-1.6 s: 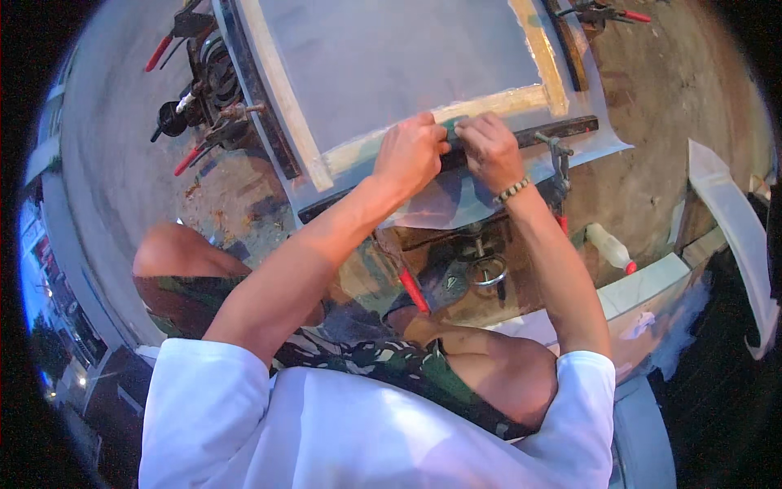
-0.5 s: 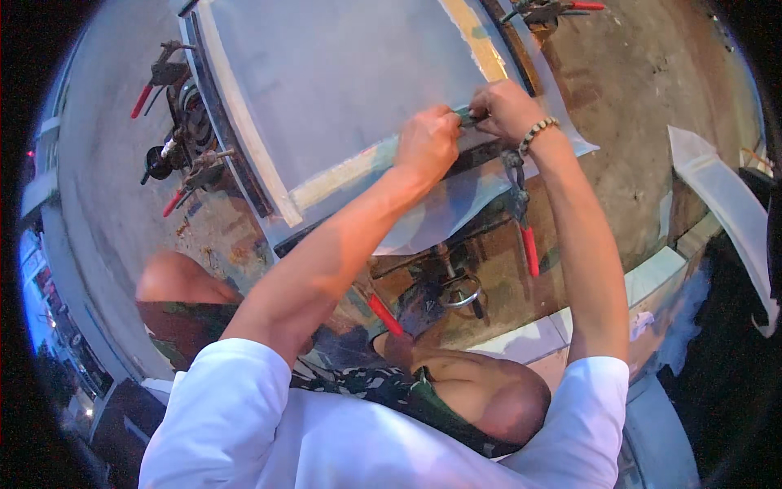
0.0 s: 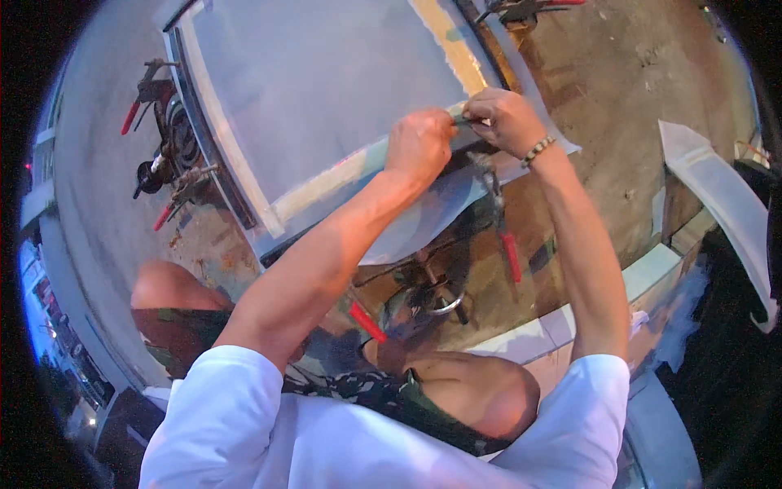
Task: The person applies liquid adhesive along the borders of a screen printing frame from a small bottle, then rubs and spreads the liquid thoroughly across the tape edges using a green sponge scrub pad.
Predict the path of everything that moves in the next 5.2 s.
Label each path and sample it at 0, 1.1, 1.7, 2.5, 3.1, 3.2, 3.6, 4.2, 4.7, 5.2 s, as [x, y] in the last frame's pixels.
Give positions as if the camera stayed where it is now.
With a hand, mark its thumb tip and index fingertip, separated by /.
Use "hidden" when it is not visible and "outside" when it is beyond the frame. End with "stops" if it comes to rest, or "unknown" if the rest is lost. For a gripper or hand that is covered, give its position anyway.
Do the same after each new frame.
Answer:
green and yellow sponge scrub pad: [462, 121] [476, 106] [385, 153] [207, 205] hidden hidden hidden hidden hidden hidden
small white adhesive bottle with red cap: [571, 257] [571, 257] [571, 257] [574, 321] outside outside hidden hidden hidden hidden
left hand: [446, 130]/[447, 126] [472, 107]/[453, 100] [379, 150]/[362, 148] [203, 202]/[207, 198] unknown
right hand: [476, 124]/[471, 114] [549, 130]/[554, 113] [544, 255]/[550, 255] [564, 284]/[574, 285] [536, 422]/[563, 403] [552, 422]/[581, 400] outside/[611, 467] [118, 377]/[113, 328] [39, 226]/[45, 174] unknown

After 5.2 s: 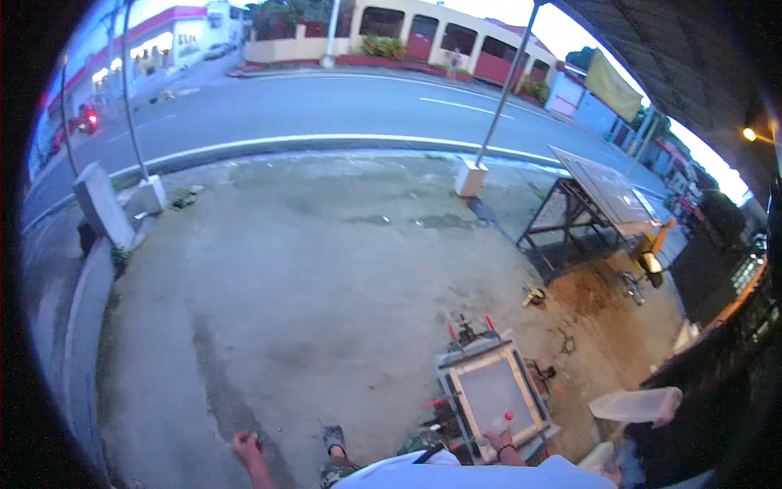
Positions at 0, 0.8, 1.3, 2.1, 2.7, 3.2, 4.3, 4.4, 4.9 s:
green and yellow sponge scrub pad: [258, 440] [285, 372] [306, 327] [477, 364] [466, 409] [460, 424] hidden hidden hidden
small white adhesive bottle with red cap: [501, 425] [462, 445] [477, 449] [500, 461] stops
left hand: [257, 434]/[249, 433] [248, 379]/[243, 371] [305, 327]/[302, 322] [474, 364]/[476, 362] [462, 407]/[464, 409] [458, 422]/[462, 426] [449, 433]/[450, 438] stops
right hand: [482, 438]/[495, 428] [442, 446]/[461, 445] [471, 442]/[478, 447] [487, 457]/[493, 471] [490, 470]/[495, 470] [496, 468]/[495, 469] stops

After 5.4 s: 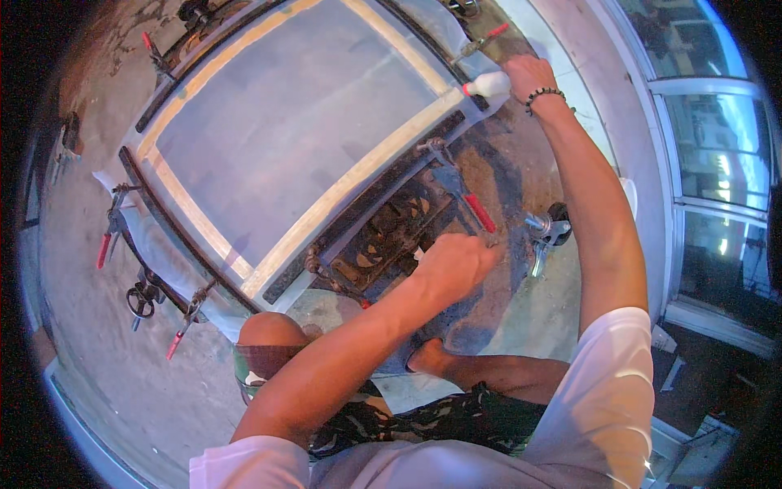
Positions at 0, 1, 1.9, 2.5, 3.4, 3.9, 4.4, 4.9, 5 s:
small white adhesive bottle with red cap: [490, 84] [493, 83] [479, 89] [462, 98] [429, 116] [394, 143] [350, 178] [303, 214] [297, 218]
left hand: [476, 267]/[484, 256] [472, 267]/[480, 257] [474, 267]/[478, 260] [465, 268]/[468, 262] [441, 288]/[439, 283] [421, 315]/[416, 311] [425, 328]/[418, 324] [425, 336]/[419, 334] [424, 337]/[419, 335]
right hand: [516, 77]/[511, 74] [523, 77]/[512, 72] [512, 82]/[500, 75] [492, 87]/[483, 83] [462, 101]/[443, 90] [427, 117]/[406, 111] [380, 155]/[357, 148] [325, 178]/[305, 181] [318, 182]/[299, 185]

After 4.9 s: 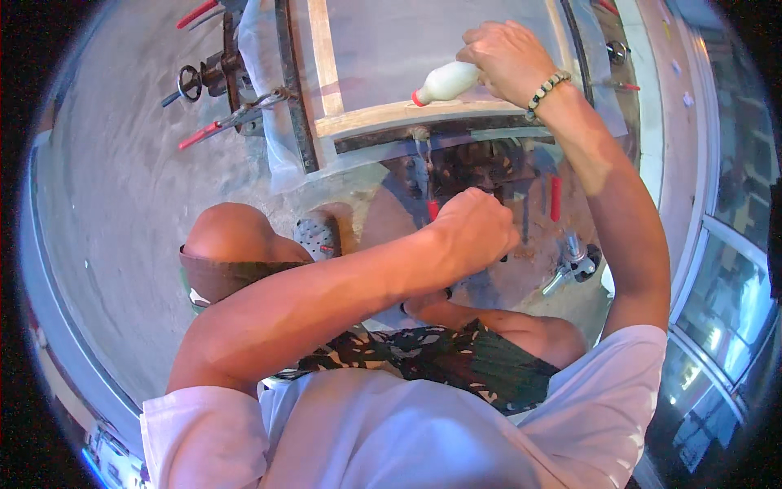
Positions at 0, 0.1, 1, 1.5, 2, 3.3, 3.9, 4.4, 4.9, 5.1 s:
green and yellow sponge scrub pad: hidden hidden hidden hidden hidden hidden hidden [534, 193] [575, 81] [561, 85]
small white adhesive bottle with red cap: [448, 82] [442, 81] [354, 105] [376, 98] [364, 60] outside [650, 160] [593, 187] [604, 191] [604, 191]
left hand: [490, 242]/[484, 240] [489, 243]/[483, 241] [486, 248]/[480, 245] [484, 242]/[479, 238] [484, 238]/[477, 238] [470, 242]/[461, 242] [449, 233]/[468, 223] [525, 191]/[531, 177] [576, 83]/[567, 73] [565, 86]/[561, 70]
right hand: [488, 69]/[472, 60] [483, 67]/[467, 58] [388, 78]/[376, 75] [415, 102]/[400, 76] [384, 79]/[394, 56] [358, 49]/[331, 17] [625, 157]/[640, 152] [578, 179]/[591, 184] [570, 196]/[571, 203] [561, 161]/[566, 151]

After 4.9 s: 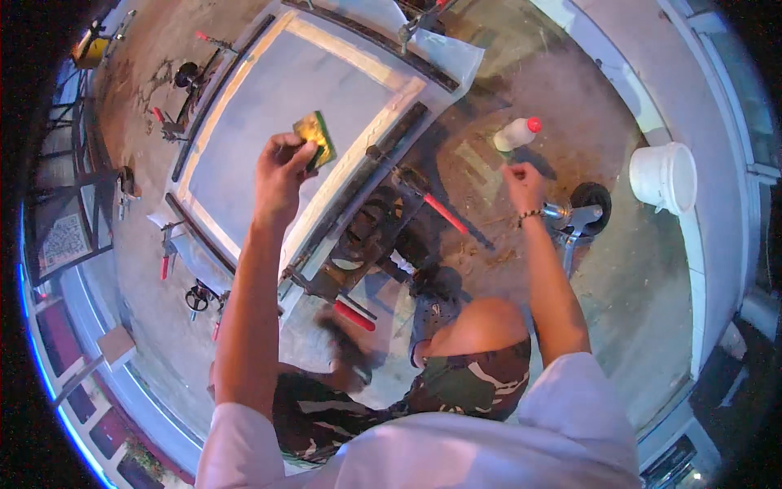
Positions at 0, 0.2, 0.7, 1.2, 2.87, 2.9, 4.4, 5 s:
green and yellow sponge scrub pad: [314, 138] [355, 113] [402, 89] [411, 90] [410, 81] [406, 77] [414, 81] [399, 74]
left hand: [311, 145]/[305, 142] [353, 113]/[344, 99] [403, 88]/[396, 75] [406, 90]/[399, 77] [407, 82]/[399, 69] stops
right hand: [497, 166]/[509, 167] [409, 180]/[424, 153] [382, 176]/[401, 160] [381, 177]/[400, 161] [376, 175]/[395, 153] stops

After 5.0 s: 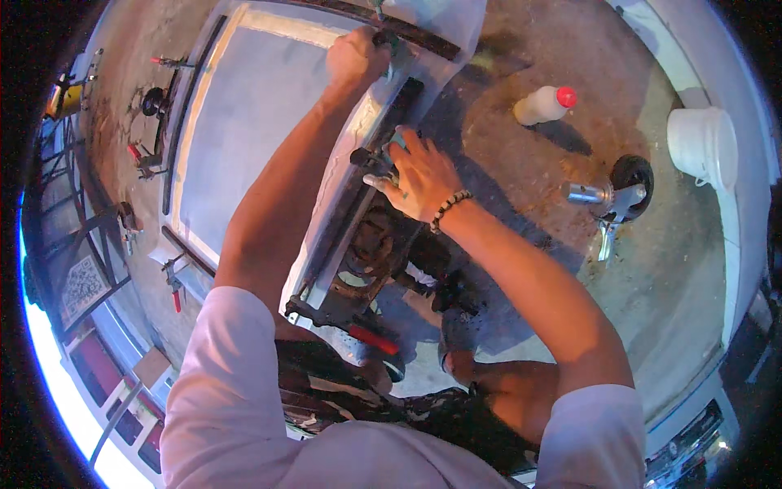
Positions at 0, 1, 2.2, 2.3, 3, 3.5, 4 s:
green and yellow sponge scrub pad: [385, 43] [395, 59] [369, 97] [380, 97] [398, 54] [386, 78] [341, 146]
left hand: [396, 50]/[386, 39] [393, 67]/[379, 58] [368, 101]/[360, 94] [373, 98]/[365, 91] [398, 57]/[388, 47] [383, 83]/[373, 75] [342, 146]/[329, 138]

